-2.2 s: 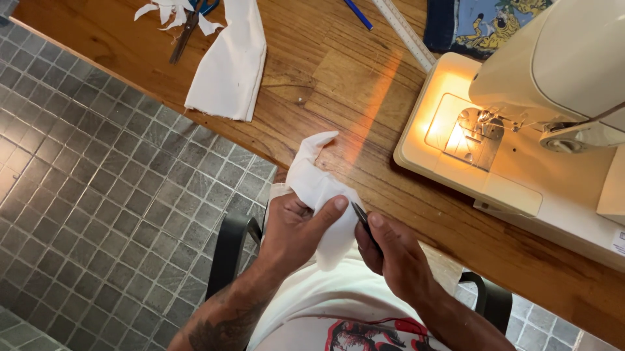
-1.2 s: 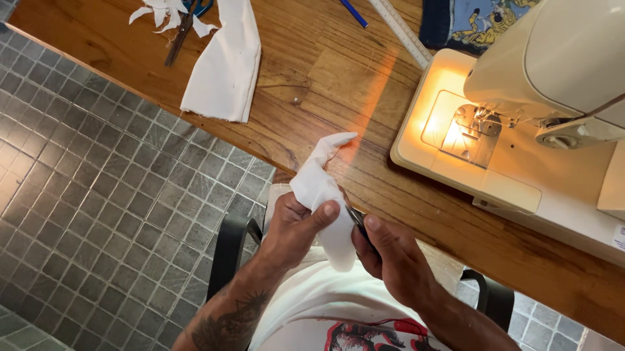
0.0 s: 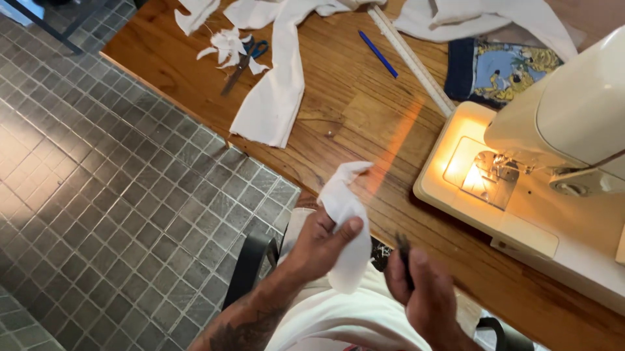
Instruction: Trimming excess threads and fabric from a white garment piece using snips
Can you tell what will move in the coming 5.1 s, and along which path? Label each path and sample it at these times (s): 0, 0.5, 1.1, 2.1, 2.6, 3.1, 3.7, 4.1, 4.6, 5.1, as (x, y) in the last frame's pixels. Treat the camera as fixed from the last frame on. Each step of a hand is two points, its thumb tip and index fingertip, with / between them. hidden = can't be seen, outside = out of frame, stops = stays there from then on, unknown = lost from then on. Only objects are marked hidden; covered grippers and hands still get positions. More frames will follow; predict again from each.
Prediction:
dark thread snips: (404, 255) (377, 250) (379, 244) (381, 247) (378, 242) (377, 243) (377, 241) (378, 242) (378, 243) (386, 256)
left hand: (359, 223)/(358, 223) (354, 227)/(362, 233) (359, 228)/(365, 234) (354, 225)/(358, 236) (357, 226)/(365, 227) (359, 226)/(361, 234) (358, 228)/(354, 241) (359, 226)/(358, 243) (361, 228)/(358, 240) (365, 233)/(373, 239)
right hand: (420, 249)/(401, 287) (387, 249)/(389, 288) (388, 244)/(386, 284) (390, 246)/(390, 282) (388, 243)/(389, 283) (387, 243)/(391, 280) (384, 241)/(393, 280) (387, 244)/(394, 284) (387, 244)/(393, 284) (396, 250)/(388, 285)

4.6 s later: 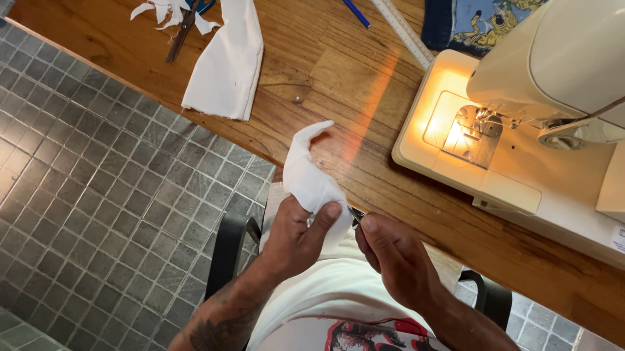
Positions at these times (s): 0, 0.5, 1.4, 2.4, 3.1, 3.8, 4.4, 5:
small white tapered fabric piece: (313, 185) (320, 190) (322, 192) (315, 189) (316, 188) (318, 188) (330, 188) (346, 187)
dark thread snips: (357, 217) (367, 230) (390, 215) (360, 218) (360, 219) (358, 217) (404, 206) (391, 214)
left hand: (337, 205)/(335, 217) (341, 211)/(351, 216) (342, 214)/(340, 226) (341, 209)/(334, 217) (339, 209)/(343, 209) (336, 208)/(352, 202) (347, 200)/(343, 209) (341, 212)/(344, 193)
right hand: (367, 218)/(376, 258) (376, 224)/(371, 259) (401, 206)/(388, 240) (370, 216)/(379, 258) (371, 219)/(378, 260) (368, 218)/(384, 253) (370, 206)/(370, 210) (369, 218)/(367, 224)

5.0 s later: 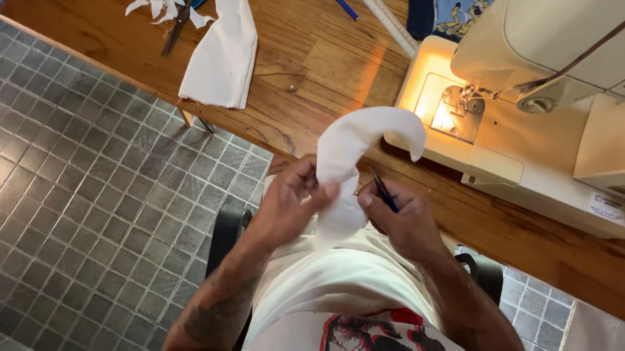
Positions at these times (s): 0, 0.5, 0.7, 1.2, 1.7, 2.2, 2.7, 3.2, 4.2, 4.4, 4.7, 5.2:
small white tapered fabric piece: (340, 166) (341, 180) (334, 175) (341, 176) (327, 163) (324, 163) (324, 164) (326, 165) (327, 165) (326, 166) (332, 173) (331, 173)
dark thread snips: (384, 192) (381, 190) (386, 191) (386, 183) (379, 211) (358, 201) (358, 195) (359, 195) (360, 194) (367, 194) (392, 186) (391, 206)
left hand: (336, 187)/(338, 170) (356, 202)/(347, 178) (353, 202)/(343, 182) (354, 193)/(354, 189) (335, 174)/(346, 170) (335, 174)/(348, 163) (336, 178)/(343, 170) (336, 179)/(344, 172) (337, 182)/(344, 167) (335, 183)/(339, 175) (342, 187)/(339, 192) (345, 192)/(348, 193)
right hand: (362, 197)/(361, 203) (362, 192)/(358, 204) (363, 192)/(360, 199) (366, 185)/(364, 197) (390, 212)/(385, 253) (366, 202)/(374, 231) (366, 195)/(376, 234) (369, 197)/(377, 237) (368, 197)/(375, 236) (376, 196)/(378, 238) (356, 192)/(359, 189) (367, 193)/(361, 196)

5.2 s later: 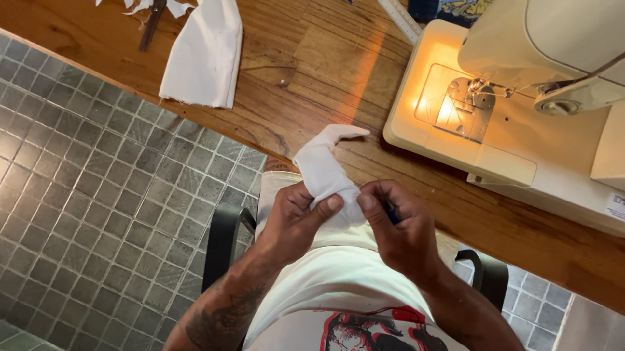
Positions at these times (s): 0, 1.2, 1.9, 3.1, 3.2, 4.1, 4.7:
small white tapered fabric piece: (326, 177) (308, 172) (302, 173) (295, 176) (295, 176) (301, 176) (306, 175)
dark thread snips: (392, 212) (358, 213) (356, 208) (355, 204) stops
left hand: (342, 198)/(345, 198) (334, 195)/(347, 191) (338, 196)/(350, 189) (334, 196)/(341, 180) (333, 197)/(340, 179) (336, 196)/(338, 188) (332, 194)/(334, 200)
right hand: (365, 198)/(359, 200) (365, 209)/(375, 257) (362, 209)/(368, 250) (363, 205)/(374, 248) (363, 205)/(375, 250) (361, 204)/(372, 244) (362, 206)/(369, 242)

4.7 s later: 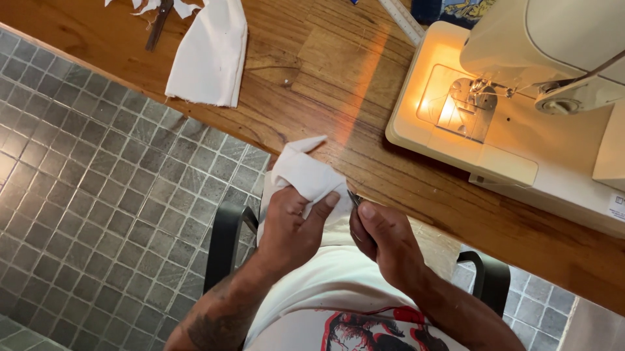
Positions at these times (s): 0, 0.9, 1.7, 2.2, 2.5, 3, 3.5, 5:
small white tapered fabric piece: (310, 175) (307, 177) (302, 182) (294, 177) (294, 177) (301, 178) (298, 177) (319, 157)
dark thread snips: (355, 202) (356, 208) (369, 218) (352, 207) (353, 208) (354, 208) (352, 211) (379, 203)
left hand: (335, 195)/(337, 200) (337, 189)/(338, 198) (332, 201)/(342, 203) (333, 203)/(335, 196) (334, 201)/(334, 188) (337, 201)/(339, 196) (329, 198)/(325, 209) (320, 187)/(303, 137)
right hand: (365, 206)/(372, 242) (369, 203)/(376, 242) (373, 212)/(368, 240) (361, 208)/(361, 240) (362, 209)/(367, 248) (361, 211)/(366, 249) (362, 219)/(346, 236) (355, 207)/(345, 195)

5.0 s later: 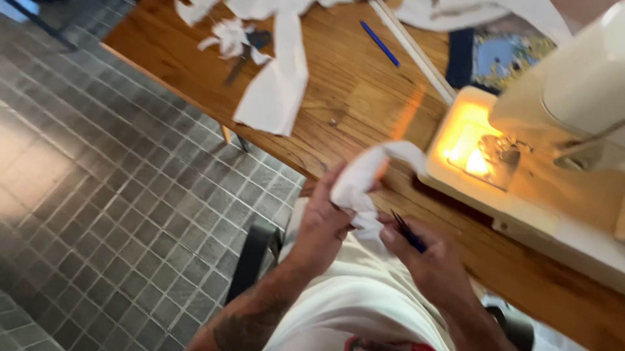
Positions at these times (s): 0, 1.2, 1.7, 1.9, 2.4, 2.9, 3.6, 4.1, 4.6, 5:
small white tapered fabric piece: (357, 183) (371, 211) (360, 200) (356, 200) (356, 204) stops
dark thread snips: (408, 232) (415, 241) (399, 254) (394, 248) (389, 242) (390, 243) (390, 238) (387, 242) (388, 240) (389, 235)
left hand: (358, 208)/(345, 165) (386, 235)/(388, 222) (374, 218)/(388, 226) (375, 222)/(384, 226) (375, 227)/(382, 225) (375, 227)/(382, 227) (375, 226)/(382, 226) (374, 225)/(384, 226) (374, 229)/(374, 232) (375, 227)/(373, 234)
right hand: (386, 232)/(376, 221) (394, 228)/(390, 242) (410, 259)/(403, 294) (403, 245)/(401, 284) (399, 242)/(402, 285) (401, 242)/(404, 287) (399, 240)/(399, 276) (398, 241)/(399, 279) (397, 240)/(401, 281) (397, 239)/(401, 276)

